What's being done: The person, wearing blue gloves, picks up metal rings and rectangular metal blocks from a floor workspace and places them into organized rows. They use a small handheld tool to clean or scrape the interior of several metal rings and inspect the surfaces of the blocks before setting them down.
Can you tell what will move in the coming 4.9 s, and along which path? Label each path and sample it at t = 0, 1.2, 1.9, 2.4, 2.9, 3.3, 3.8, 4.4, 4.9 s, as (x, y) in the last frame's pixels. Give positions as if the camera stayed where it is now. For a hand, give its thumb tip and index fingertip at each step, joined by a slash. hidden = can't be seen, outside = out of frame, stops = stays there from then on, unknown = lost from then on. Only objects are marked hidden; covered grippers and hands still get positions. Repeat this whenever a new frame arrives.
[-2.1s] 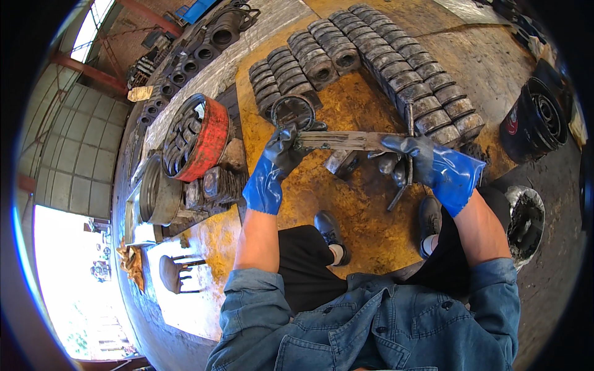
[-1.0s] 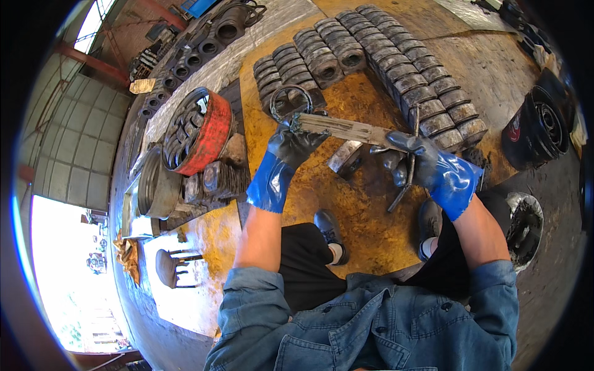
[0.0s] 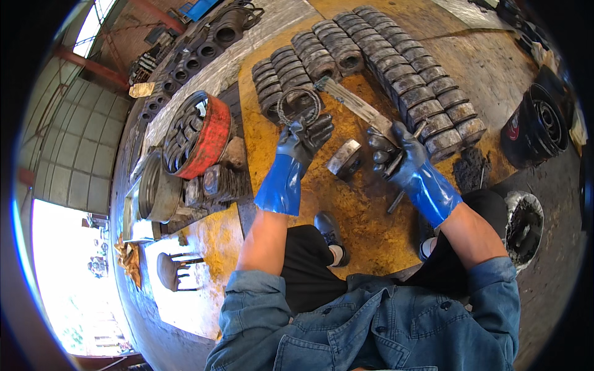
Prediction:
greasy metal ring: (299, 107) (307, 117) (332, 116) (329, 120) (323, 117) (307, 108) (288, 130) (305, 137) (311, 138)
flat metal scraper blade: (360, 108) (351, 124) (349, 127) (351, 129) (347, 137) (346, 126) (349, 124) (339, 142) (342, 139)
thin steel punch: (407, 148) (409, 148) (401, 149) (394, 141) (358, 164) (364, 160) (386, 159) (390, 180) (393, 177)
left hand: (296, 116)/(312, 108) (297, 120)/(309, 112) (318, 143)/(320, 137) (329, 104)/(310, 100) (323, 105)/(317, 100) (306, 98)/(292, 95) (281, 121)/(280, 127) (297, 131)/(299, 136) (302, 134)/(306, 137)
right hand: (395, 123)/(374, 128) (393, 127)/(375, 141) (377, 139)/(371, 148) (370, 145)/(374, 153) (359, 149)/(355, 151) (382, 156)/(369, 138) (392, 154)/(377, 133) (390, 163)/(372, 148) (387, 158)/(369, 144)

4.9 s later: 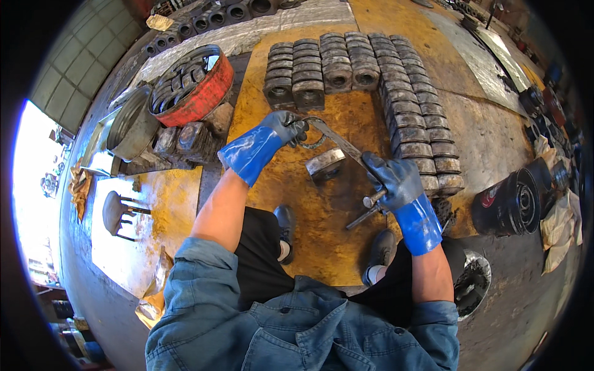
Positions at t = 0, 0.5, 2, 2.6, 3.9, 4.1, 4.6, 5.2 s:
greasy metal ring: (311, 133) (312, 132) (314, 93) (320, 92) (313, 98) (311, 104) (314, 113) (319, 129)
flat metal scraper blade: (344, 145) (344, 141) (346, 130) (351, 133) (354, 135) (352, 138) (351, 141) (355, 143)
thin steel punch: (377, 197) (383, 190) (380, 180) (387, 181) (400, 177) (395, 176) (393, 173) (397, 167)
left hand: (304, 125)/(306, 129) (305, 124)/(305, 129) (311, 100)/(312, 96) (316, 101)/(316, 94) (302, 105)/(302, 101) (304, 111)/(303, 107) (302, 119)/(302, 115) (318, 128)/(313, 132)
right hand: (377, 178)/(368, 159) (380, 178)/(371, 154) (361, 163)/(351, 159) (373, 163)/(356, 158) (391, 159)/(374, 158) (385, 157)/(368, 158) (381, 157)/(369, 156) (379, 154)/(369, 157)

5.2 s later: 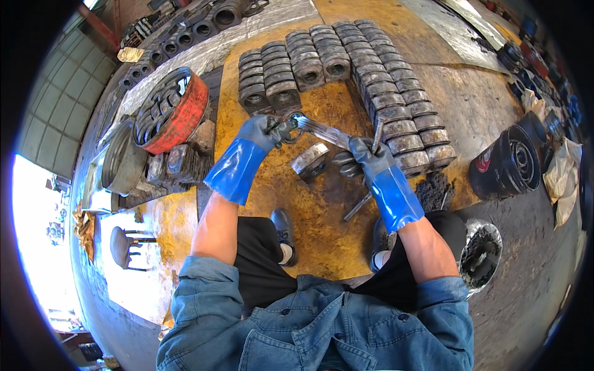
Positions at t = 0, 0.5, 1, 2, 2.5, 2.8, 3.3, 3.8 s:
greasy metal ring: (291, 128) (290, 133) (260, 130) (275, 118) (257, 127) (266, 131) (283, 135) (279, 132)
flat metal scraper blade: (327, 134) (317, 142) (306, 136) (511, 158) (483, 278) (464, 286) (470, 309) (463, 294)
thin steel punch: (374, 148) (344, 171) (361, 153) (522, 215) (477, 303) (467, 303) (460, 334) (455, 322)
left hand: (290, 127)/(286, 132) (286, 131)/(281, 135) (255, 124)/(256, 129) (274, 116)/(275, 114) (252, 122)/(256, 124) (259, 127)/(260, 127) (272, 127)/(272, 127) (273, 130)/(273, 129)
right hand: (352, 140)/(344, 144) (346, 170)/(331, 145) (337, 155)/(331, 146) (519, 199)/(511, 190) (482, 296)/(481, 292) (460, 302)/(461, 299) (466, 323)/(468, 317) (461, 312)/(458, 307)

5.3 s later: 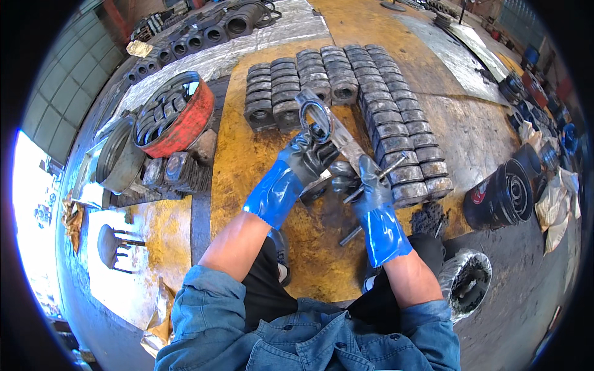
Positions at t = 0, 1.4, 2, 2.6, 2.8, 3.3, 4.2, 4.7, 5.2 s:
greasy metal ring: (315, 122) (307, 122) (305, 125) (320, 124) (352, 116) (506, 144) hidden hidden hidden
flat metal scraper blade: (334, 129) (361, 135) (350, 146) (344, 147) (379, 147) (512, 166) (531, 227) (470, 301) (531, 205)
thin steel punch: (375, 179) (398, 192) (398, 192) (386, 190) (393, 201) (521, 203) (533, 265) (530, 268) (525, 271)
left hand: (309, 128)/(324, 124) (295, 129)/(299, 120) (292, 130)/(292, 125) (311, 145)/(312, 134) (306, 145)/(307, 134) (294, 145)/(300, 143) (296, 147)/(299, 139) (294, 151)/(298, 145) (295, 156)/(297, 150)
right hand: (365, 158)/(349, 155) (390, 167)/(371, 166) (384, 169)/(366, 175) (386, 171)/(370, 170) (405, 171)/(385, 166) (522, 185)/(515, 181) (536, 248)/(528, 241) (470, 320)/(470, 317) (527, 249)/(520, 235)

